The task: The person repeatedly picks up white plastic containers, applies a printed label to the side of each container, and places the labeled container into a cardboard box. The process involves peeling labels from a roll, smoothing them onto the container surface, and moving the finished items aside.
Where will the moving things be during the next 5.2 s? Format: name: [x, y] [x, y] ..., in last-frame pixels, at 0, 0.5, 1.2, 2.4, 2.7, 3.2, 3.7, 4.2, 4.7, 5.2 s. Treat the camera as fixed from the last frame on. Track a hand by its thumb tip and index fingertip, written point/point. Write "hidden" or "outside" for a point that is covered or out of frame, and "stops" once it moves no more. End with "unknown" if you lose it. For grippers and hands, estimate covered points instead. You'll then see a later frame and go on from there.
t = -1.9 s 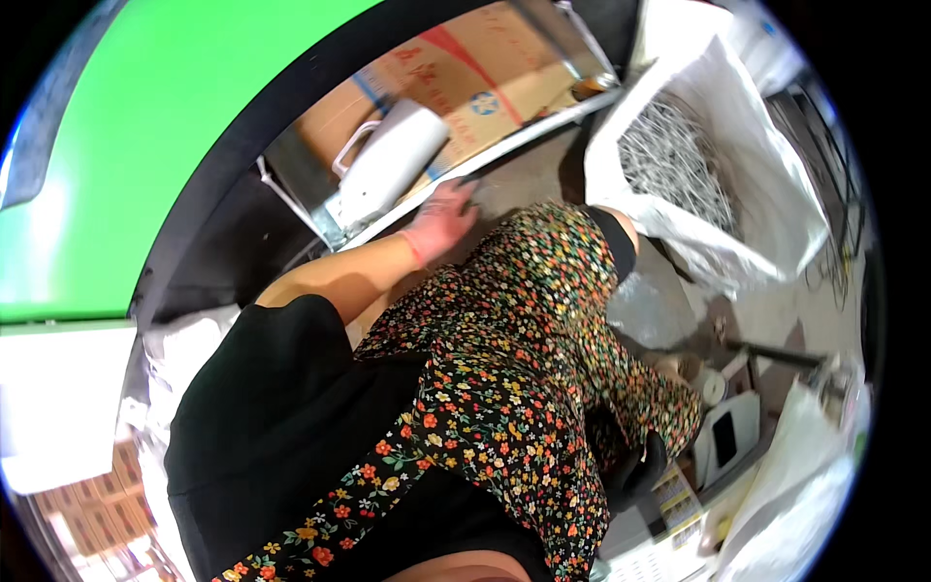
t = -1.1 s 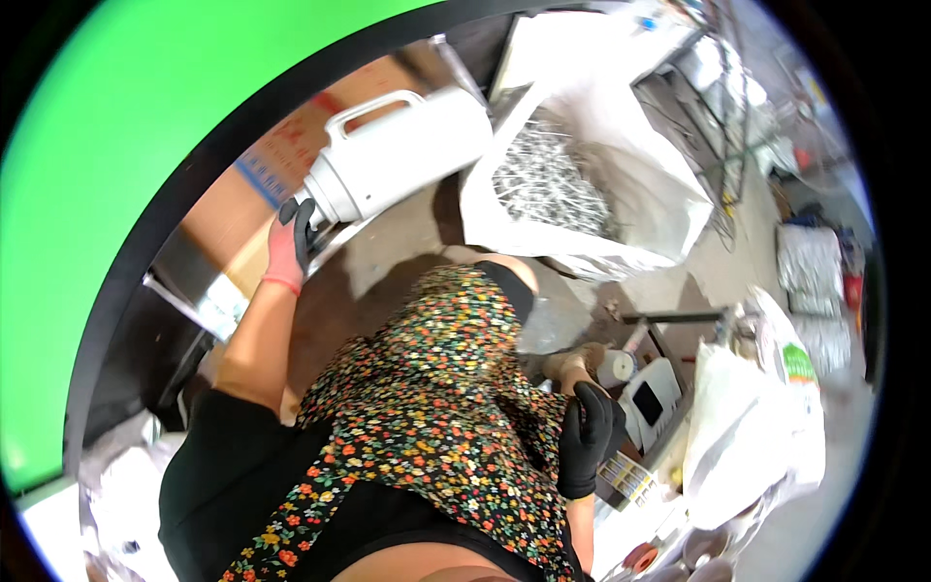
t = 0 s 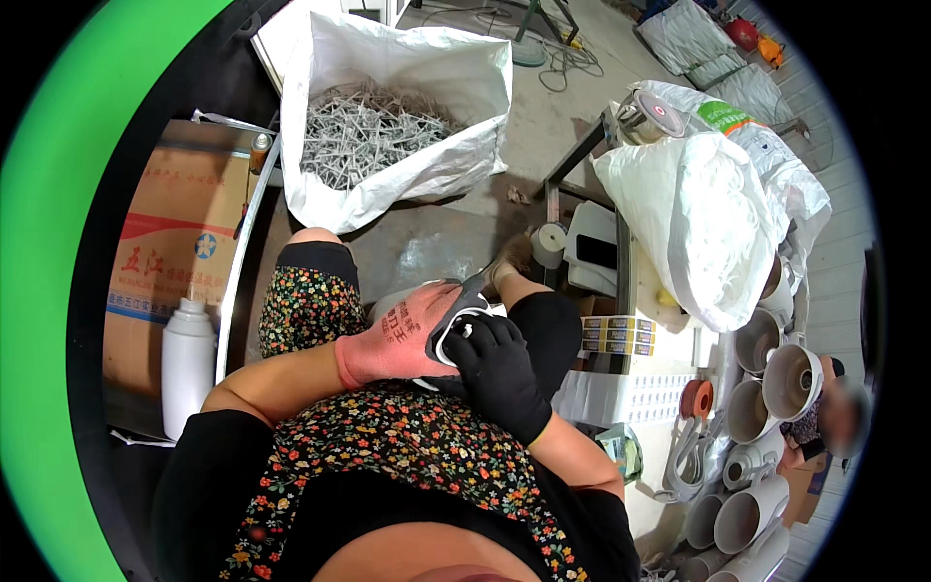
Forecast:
white plastic thermos shell: [419, 323] [443, 155] [482, 255] [482, 325] [508, 344] [396, 305] [408, 275] [432, 250] [448, 259] [449, 261]
left hand: [461, 371]/[477, 291] [410, 207]/[368, 113] [445, 289]/[441, 194] [462, 424]/[520, 382] [465, 429]/[529, 388] [414, 233]/[411, 237] [409, 160]/[414, 161] [426, 104]/[433, 109] [451, 121]/[459, 128] [447, 116]/[454, 120]
right hand: [450, 371]/[452, 338] [592, 280]/[597, 254] [695, 258]/[697, 242] [476, 430]/[471, 419] [477, 425]/[476, 420] [559, 427]/[566, 408] [606, 443]/[610, 433] [645, 348]/[663, 349] [626, 387]/[642, 386] [626, 380]/[643, 382]

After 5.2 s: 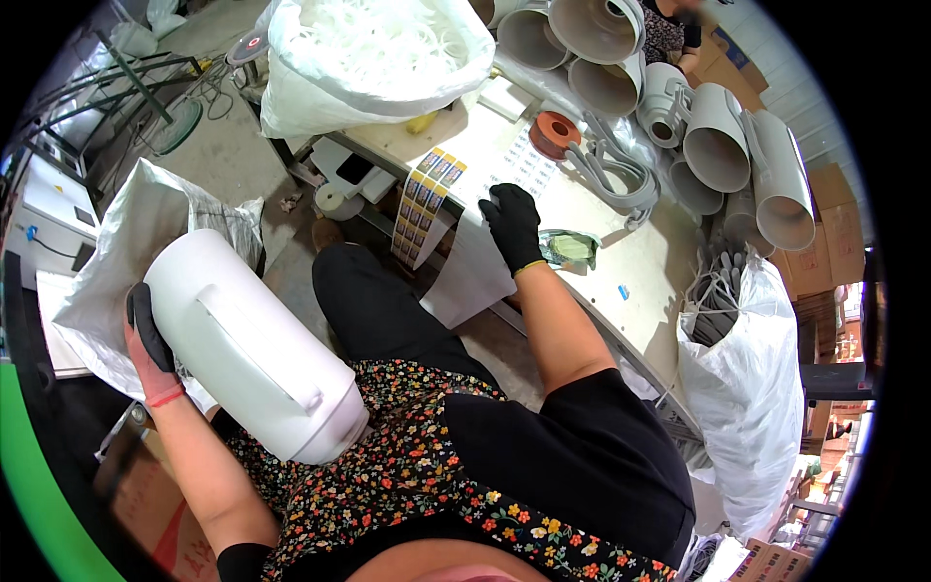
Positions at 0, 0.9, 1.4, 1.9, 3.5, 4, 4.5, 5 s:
white plastic thermos shell: [255, 346] [259, 341] [266, 316] [281, 309] [261, 368] [264, 360] [250, 380] [245, 390]
yellow and blue brand label: hidden hidden hidden hidden hidden [434, 165] [287, 294] [235, 355]
small white sticker: hidden hidden [468, 207] [385, 198] hidden hidden hidden hidden
left hand: [140, 294]/[150, 282] [152, 279]/[164, 268] [165, 240]/[180, 231] [167, 235]/[173, 217] [145, 299]/[150, 282] [151, 294]/[156, 282] [151, 297]/[145, 272] [157, 315]/[143, 282]
right hand: [481, 209]/[494, 192] [474, 223]/[481, 206] [471, 214]/[478, 203] [409, 205]/[400, 176] [401, 190]/[405, 170] [441, 157]/[445, 149] [310, 276]/[307, 266] [256, 339]/[253, 332]

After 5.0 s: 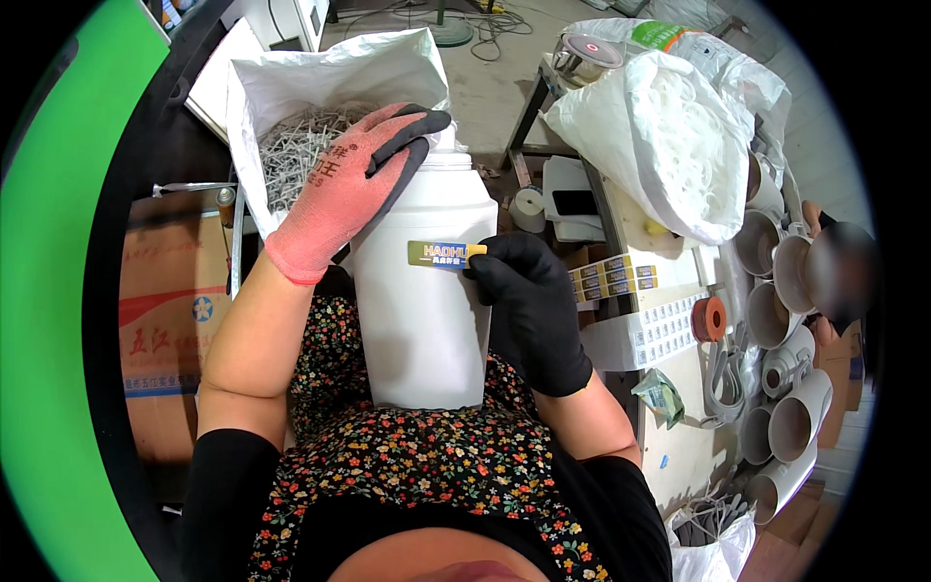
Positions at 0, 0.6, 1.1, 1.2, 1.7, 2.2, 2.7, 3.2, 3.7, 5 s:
white plastic thermos shell: [423, 288] [453, 304] [726, 378] [729, 385] [736, 369] [721, 333] [674, 327] [448, 341] [475, 354] [469, 337]
grey U-shaped plastic handle: hidden hidden hidden hidden [727, 385] [781, 384] [667, 275] [575, 85] [511, 118] [454, 131]
yellow and blue brand label: [444, 255] [475, 262] hidden hidden hidden hidden hidden hidden hidden hidden
left hand: [417, 153]/[432, 117] [433, 263]/[474, 143] [325, 69]/[341, 34] [345, 72]/[361, 52] [430, 202]/[416, 99] [386, 229]/[385, 140] [346, 286]/[308, 190] [354, 407]/[311, 312] [410, 442]/[404, 357] [404, 266]/[405, 237]
right hand: [479, 263]/[478, 255] [516, 259]/[544, 225] [514, 258]/[532, 221] [492, 303]/[521, 258] [731, 393]/[744, 411] [767, 390]/[772, 398] [674, 361]/[681, 344] [603, 185]/[586, 174] [532, 227]/[517, 217] [546, 245]/[504, 234]

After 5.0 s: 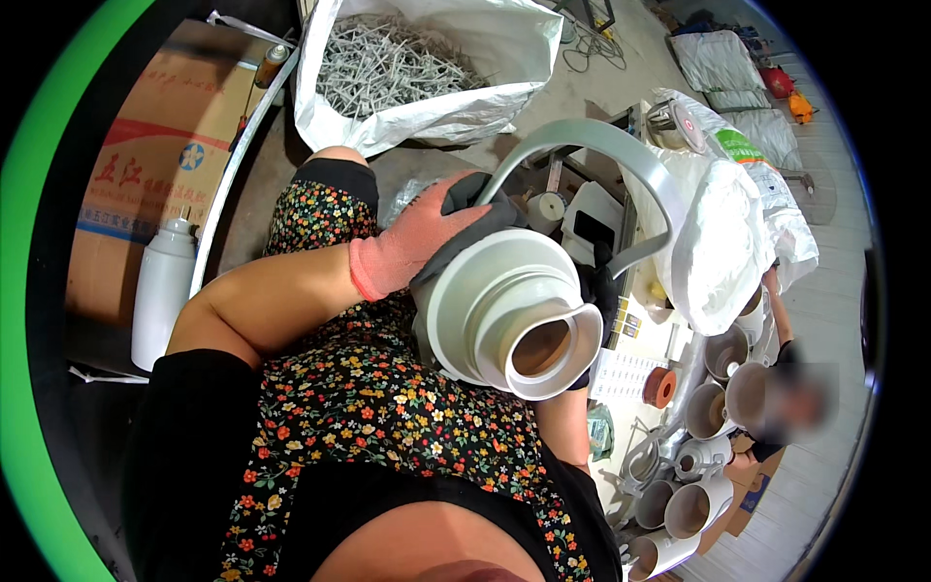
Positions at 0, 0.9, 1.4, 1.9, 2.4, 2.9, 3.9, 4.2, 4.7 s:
white plastic thermos shell: [502, 308] [773, 444] hidden hidden hidden [734, 457] stops
white plastic thermos shell: [164, 294] [164, 294] [164, 294] [175, 284] [187, 194] [761, 307] [608, 321] [777, 378] [696, 116]
grey U-shaped plastic handle: [596, 135] [797, 400] hidden hidden hidden hidden hidden hidden hidden
wheel-shaped plastic sprue: [183, 215] hidden hidden [204, 206] [293, 204] [718, 289] [574, 311] [547, 265] hidden
left hand: [484, 215]/[493, 190] [466, 183]/[487, 162] [231, 210]/[232, 211] [172, 305]/[151, 317] [146, 245]/[155, 229] [325, 129]/[369, 124] [417, 200]/[411, 166] [489, 278]/[521, 205] [464, 44]/[478, 23]
right hand: [611, 267]/[577, 238] [730, 494]/[741, 473] [729, 384]/[732, 381] [607, 271]/[589, 269] [576, 250]/[566, 247] [634, 299]/[642, 268] [497, 336]/[523, 321] [468, 289]/[479, 260] [703, 249]/[706, 254]

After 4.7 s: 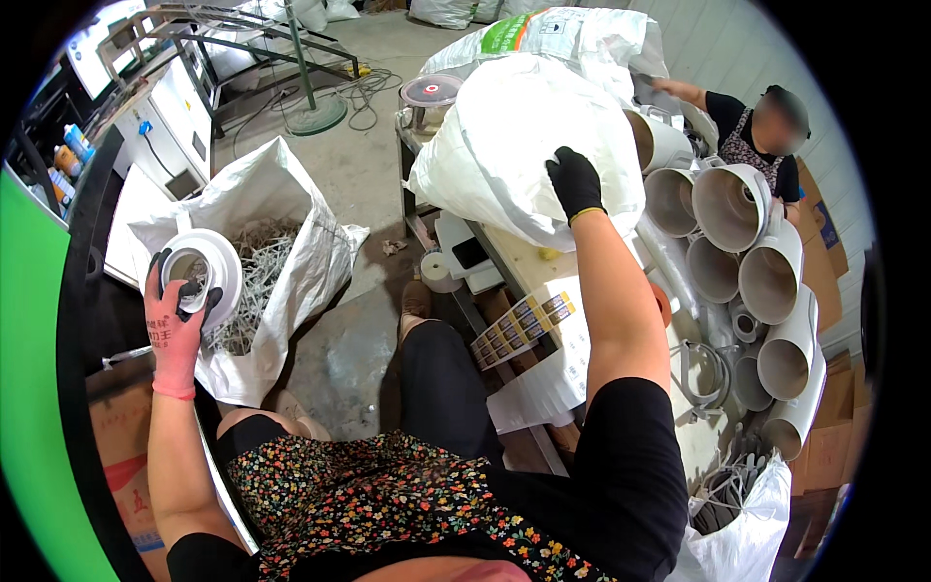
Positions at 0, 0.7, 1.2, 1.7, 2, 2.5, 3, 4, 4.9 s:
white plastic thermos shell: [201, 276] [295, 469] [311, 472] [322, 466] [329, 464] [385, 456] [375, 432] [309, 389] [321, 434]
small white sticker: hidden hidden hidden hidden hidden hidden hidden [582, 363] [362, 311]
translucent white sealing ring: hidden [339, 425] [351, 459] [380, 467] hidden hidden hidden hidden hidden
left hand: [201, 297]/[187, 282] [353, 474]/[314, 406] [374, 480]/[346, 419] [393, 491]/[376, 431] [401, 498]/[402, 438] [414, 498]/[432, 454] [285, 351]/[279, 338] [212, 284]/[222, 273] [253, 270]/[268, 258]
right hand: [548, 162]/[557, 161] [348, 416]/[328, 393] [368, 495]/[361, 475] [396, 497]/[382, 482] [420, 495]/[404, 485] [423, 491]/[413, 485] [430, 492]/[413, 489] [577, 371]/[589, 358] [363, 315]/[357, 238]

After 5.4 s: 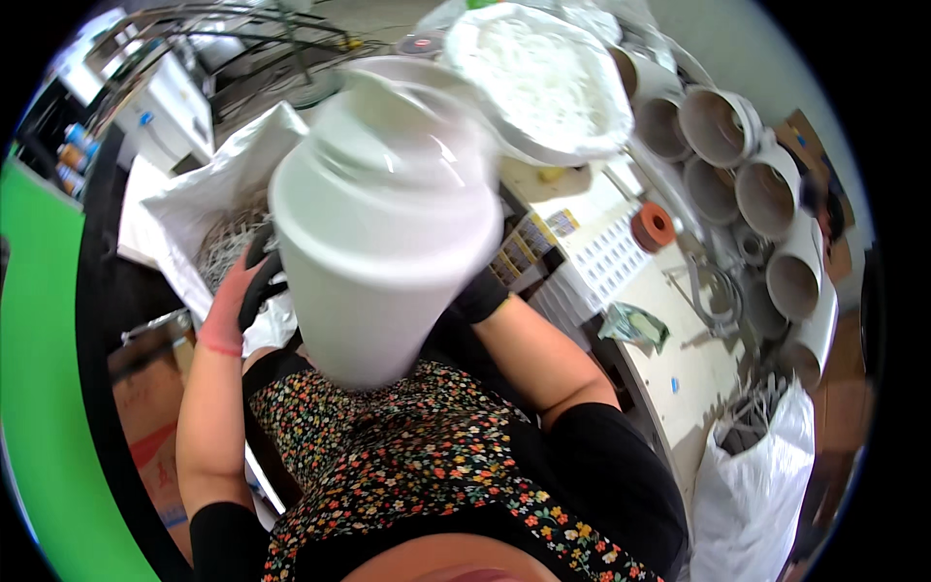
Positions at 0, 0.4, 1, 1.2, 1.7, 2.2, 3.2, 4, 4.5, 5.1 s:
white plastic thermos shell: [381, 233] [352, 320] [365, 315] [354, 316] [335, 331] [324, 336] [363, 269] [360, 283] [361, 347] [318, 382]
grey U-shaped plastic handle: hidden hidden hidden hidden hidden hidden [747, 308] [756, 232] [528, 114] [217, 288]
yellow and blue brand label: hidden hidden [558, 221] [556, 225] [338, 301] [332, 300] hidden hidden hidden hidden
left hand: [271, 245]/[273, 225] [278, 215]/[291, 194] [303, 209]/[308, 194] [286, 205]/[291, 193] [285, 206]/[287, 187] [296, 284]/[289, 196] [236, 239]/[217, 174] [281, 315]/[257, 236] [341, 414]/[300, 361] [298, 458]/[289, 422]
right hand: [415, 216]/[387, 203] [510, 223]/[513, 213] [567, 213]/[573, 210] [566, 218]/[570, 218] [360, 290]/[363, 274] [363, 292]/[368, 275] [449, 319]/[446, 279] [701, 254]/[705, 253] [541, 217]/[535, 189] [336, 306]/[323, 287]

